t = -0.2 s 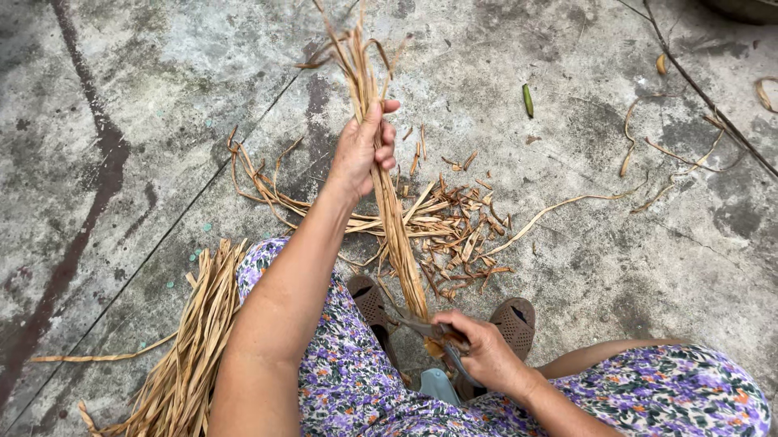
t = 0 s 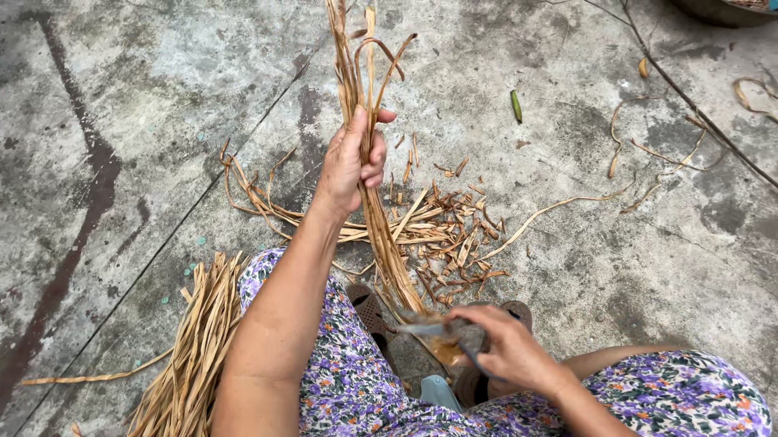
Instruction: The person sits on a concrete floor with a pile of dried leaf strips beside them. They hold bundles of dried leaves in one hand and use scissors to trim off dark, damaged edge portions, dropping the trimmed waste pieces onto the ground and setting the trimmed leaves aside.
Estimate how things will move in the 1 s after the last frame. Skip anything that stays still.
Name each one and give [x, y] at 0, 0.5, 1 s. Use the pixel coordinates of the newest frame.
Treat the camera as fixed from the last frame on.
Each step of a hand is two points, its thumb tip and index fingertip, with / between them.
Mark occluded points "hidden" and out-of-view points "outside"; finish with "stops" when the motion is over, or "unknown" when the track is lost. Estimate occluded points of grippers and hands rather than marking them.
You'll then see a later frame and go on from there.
bundle of dried leaf strips: [368, 194] [405, 200] [419, 225]
metal scissors: [445, 330] [516, 262] [542, 307]
left hand: [358, 111]/[391, 121] [426, 196]/[441, 217] [439, 248]/[455, 257]
right hand: [453, 364]/[445, 318] [492, 290]/[510, 238] [513, 332]/[519, 297]

